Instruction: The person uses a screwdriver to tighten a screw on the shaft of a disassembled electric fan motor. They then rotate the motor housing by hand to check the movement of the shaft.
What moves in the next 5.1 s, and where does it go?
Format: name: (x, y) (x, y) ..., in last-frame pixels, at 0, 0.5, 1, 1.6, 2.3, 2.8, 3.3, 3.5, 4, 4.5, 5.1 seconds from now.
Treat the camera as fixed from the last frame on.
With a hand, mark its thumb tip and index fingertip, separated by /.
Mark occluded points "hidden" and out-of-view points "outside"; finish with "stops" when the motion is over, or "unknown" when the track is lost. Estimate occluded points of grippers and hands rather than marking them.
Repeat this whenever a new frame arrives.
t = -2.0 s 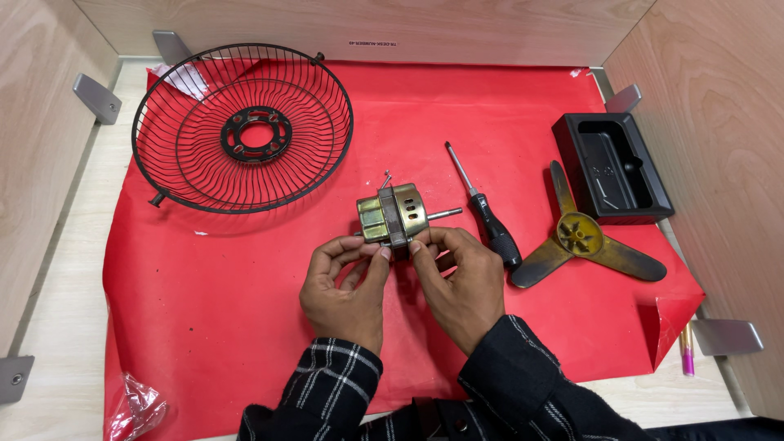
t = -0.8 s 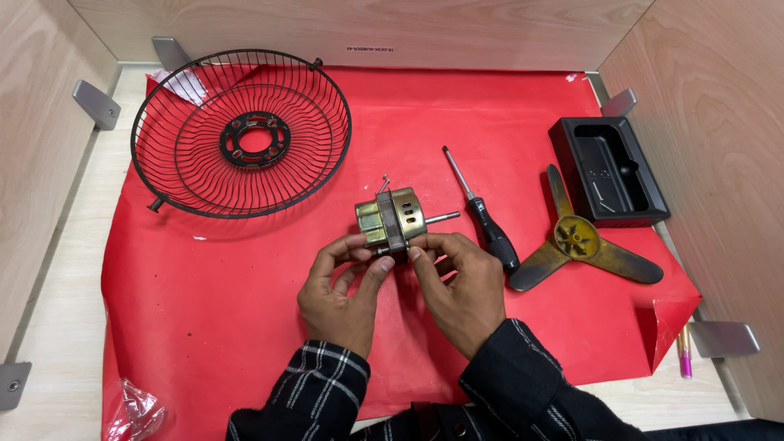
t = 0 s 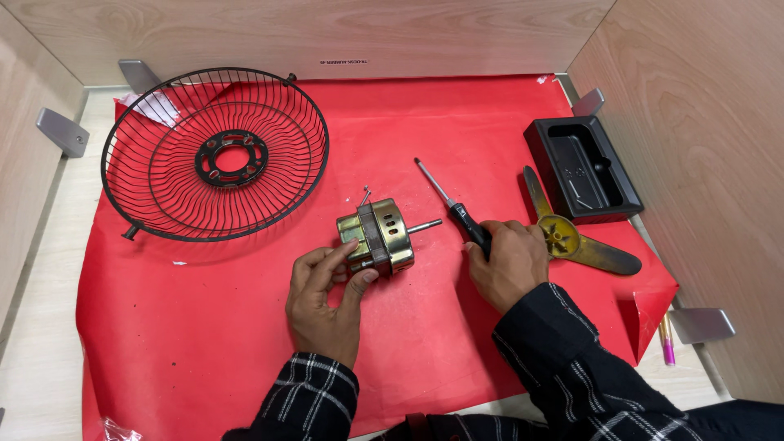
black-handled screwdriver: (462, 217) (464, 209) (455, 250) (489, 260) (490, 256) (488, 253) stops
left hand: (376, 275)/(353, 241) (372, 271)/(353, 242) (365, 267)/(349, 237) (366, 267)/(338, 217) (367, 265)/(342, 219) stops
right hand: (469, 243)/(482, 232) (487, 237)/(476, 220) (472, 256)/(467, 254) (499, 273)/(501, 261) (500, 269)/(508, 252) (497, 266)/(504, 246) (506, 267)/(510, 248) (506, 258)/(508, 243) (508, 267)/(505, 244) (506, 275)/(508, 242) (506, 265)/(504, 243)

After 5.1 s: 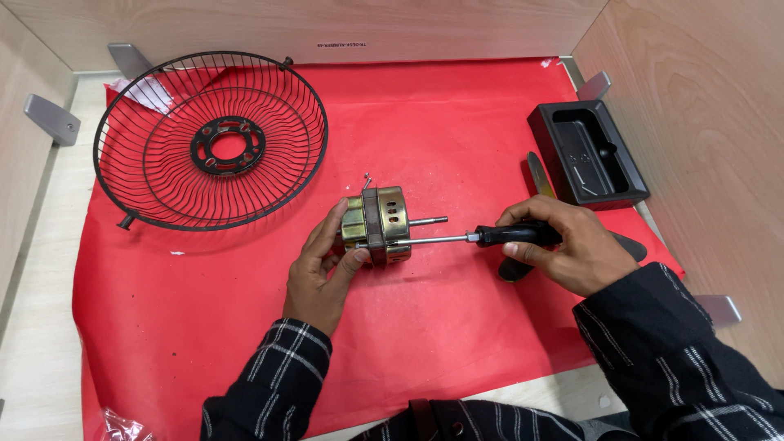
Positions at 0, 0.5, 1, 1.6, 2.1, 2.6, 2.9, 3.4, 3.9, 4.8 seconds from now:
right hand: (507, 249)/(506, 227) (510, 249)/(508, 229) (508, 251)/(507, 229) (512, 242)/(506, 225) (512, 246)/(502, 236) (512, 256)/(512, 230) (527, 246)/(517, 220) (548, 199)/(543, 197) (560, 211)/(562, 191) (561, 219)/(565, 191)

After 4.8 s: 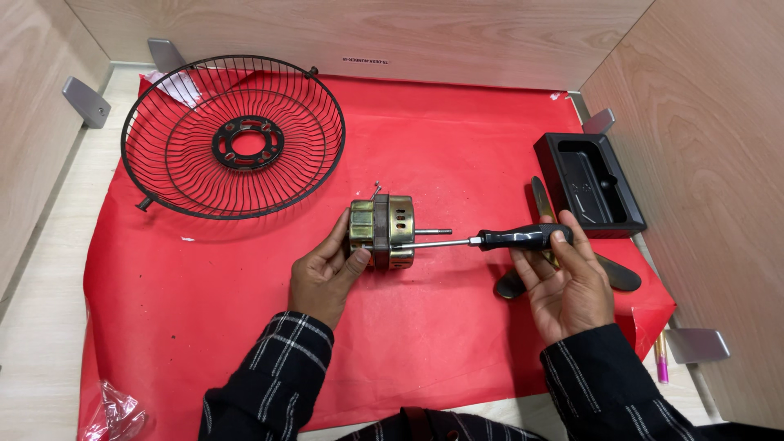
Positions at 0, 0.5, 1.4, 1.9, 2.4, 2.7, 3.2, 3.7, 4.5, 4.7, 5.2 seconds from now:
right hand: (559, 236)/(564, 211) (569, 235)/(567, 218) (571, 239)/(563, 220) (570, 244)/(577, 230) (572, 239)/(565, 225) (562, 240)/(559, 235) (571, 239)/(566, 220) (578, 233)/(565, 222) (577, 244)/(573, 232) stops

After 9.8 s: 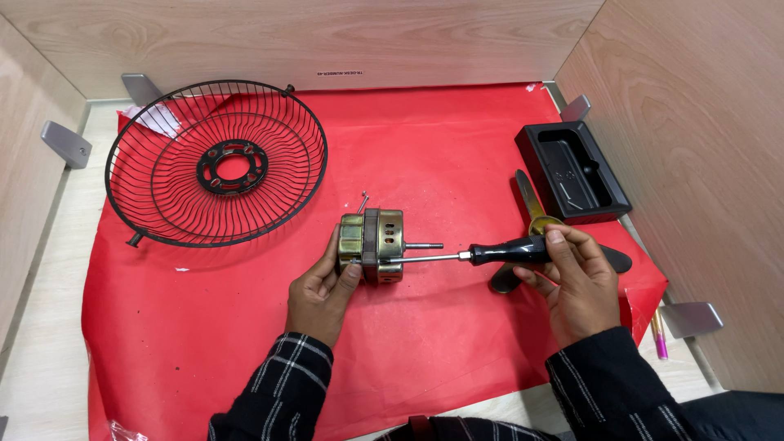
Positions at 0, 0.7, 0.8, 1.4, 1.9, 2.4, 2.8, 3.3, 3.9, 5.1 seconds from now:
right hand: (558, 238)/(550, 233) (536, 246)/(521, 233) (535, 239)/(514, 232) (526, 262)/(511, 247) (519, 267)/(517, 244) (526, 258)/(510, 245) (519, 266)/(519, 243) (521, 242)/(505, 250) (524, 268)/(513, 246) (535, 237)/(538, 221)

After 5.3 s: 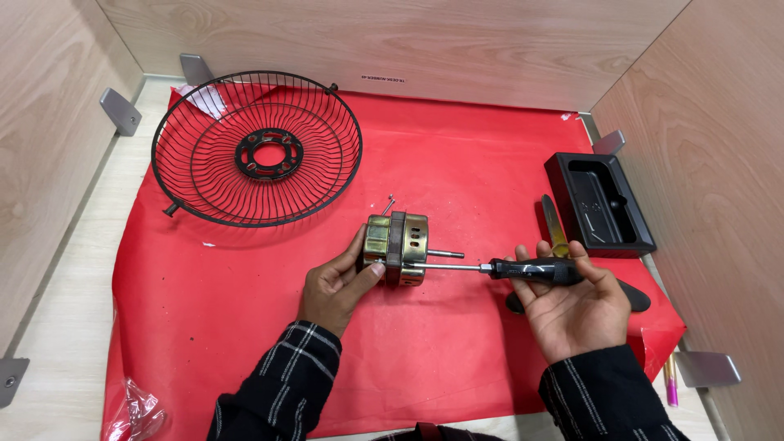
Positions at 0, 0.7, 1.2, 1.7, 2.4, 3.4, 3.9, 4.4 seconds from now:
right hand: (583, 260)/(572, 243) (579, 261)/(581, 232) (583, 254)/(590, 236) (582, 254)/(585, 235) (586, 254)/(567, 250) (583, 257)/(581, 256) (590, 256)/(586, 255) (603, 251)/(583, 244)

